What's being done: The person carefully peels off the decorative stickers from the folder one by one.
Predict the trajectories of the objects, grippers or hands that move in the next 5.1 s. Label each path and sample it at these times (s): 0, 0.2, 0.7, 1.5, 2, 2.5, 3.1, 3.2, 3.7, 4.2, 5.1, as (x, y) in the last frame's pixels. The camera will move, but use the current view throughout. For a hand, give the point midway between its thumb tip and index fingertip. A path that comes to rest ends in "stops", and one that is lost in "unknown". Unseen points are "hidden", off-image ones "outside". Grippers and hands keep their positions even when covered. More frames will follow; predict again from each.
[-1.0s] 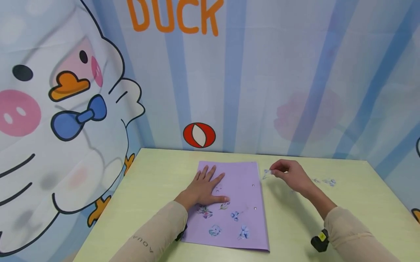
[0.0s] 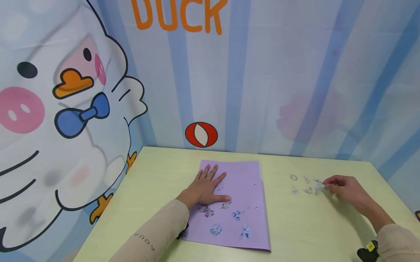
right hand: (314, 180) (315, 182) (315, 183) (316, 184) (314, 182) (301, 175) (269, 165) (264, 165) (239, 165) (224, 169) (220, 180)

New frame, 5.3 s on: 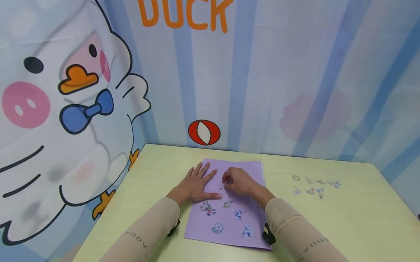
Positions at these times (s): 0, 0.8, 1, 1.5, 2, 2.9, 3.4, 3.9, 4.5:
pale purple flower sticker: (222, 187) (222, 187) (222, 187) (222, 187) (223, 185) (231, 183) (242, 180) (260, 173) (280, 174)
right hand: (222, 180) (223, 180) (223, 181) (221, 180) (223, 179) (231, 175) (243, 172) (261, 166) (278, 169)

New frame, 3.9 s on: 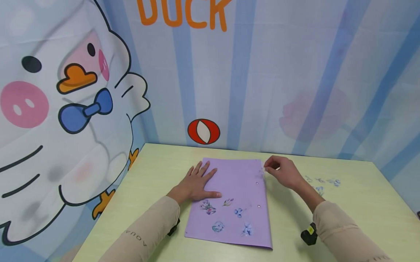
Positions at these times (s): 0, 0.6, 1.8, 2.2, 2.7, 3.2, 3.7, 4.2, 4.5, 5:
pale purple flower sticker: (260, 172) (280, 173) (323, 181) (332, 187) (334, 191) stops
right hand: (261, 165) (278, 167) (319, 177) (328, 181) (329, 185) (330, 186) (331, 186) (327, 182) (315, 177) (289, 171)

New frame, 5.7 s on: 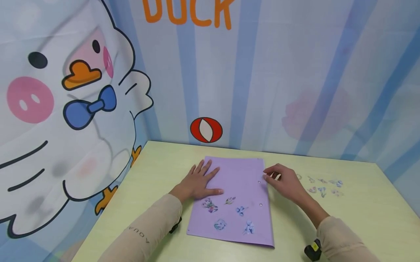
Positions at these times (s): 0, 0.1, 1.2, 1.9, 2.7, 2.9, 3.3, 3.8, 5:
green-stemmed flower bud sticker: (230, 200) (230, 200) (230, 200) (230, 200) (229, 202) (229, 201) (230, 202) (230, 200) (237, 196)
right hand: (259, 172) (257, 172) (230, 189) (228, 195) (229, 194) (230, 194) (230, 193) (231, 191) (238, 187)

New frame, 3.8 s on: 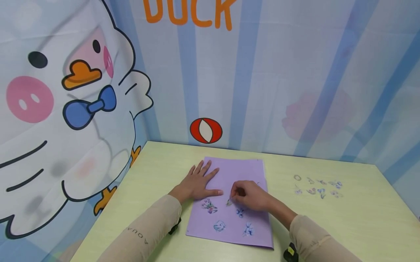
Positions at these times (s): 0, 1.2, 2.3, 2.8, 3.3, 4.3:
green-stemmed flower bud sticker: (230, 201) (237, 197) (279, 189) (295, 196) (300, 201) (302, 203)
right hand: (231, 192) (238, 188) (276, 181) (290, 188) (294, 194) (294, 194)

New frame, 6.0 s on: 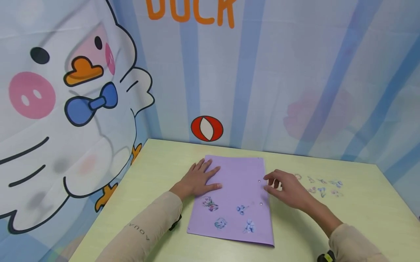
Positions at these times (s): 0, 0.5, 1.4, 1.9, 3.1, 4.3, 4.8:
pink and green bouquet sticker: (210, 204) (210, 204) (210, 204) (210, 204) (210, 204) (242, 188) (265, 185)
right hand: (260, 180) (227, 183) (208, 196) (210, 195) (212, 194) (241, 182) (263, 178)

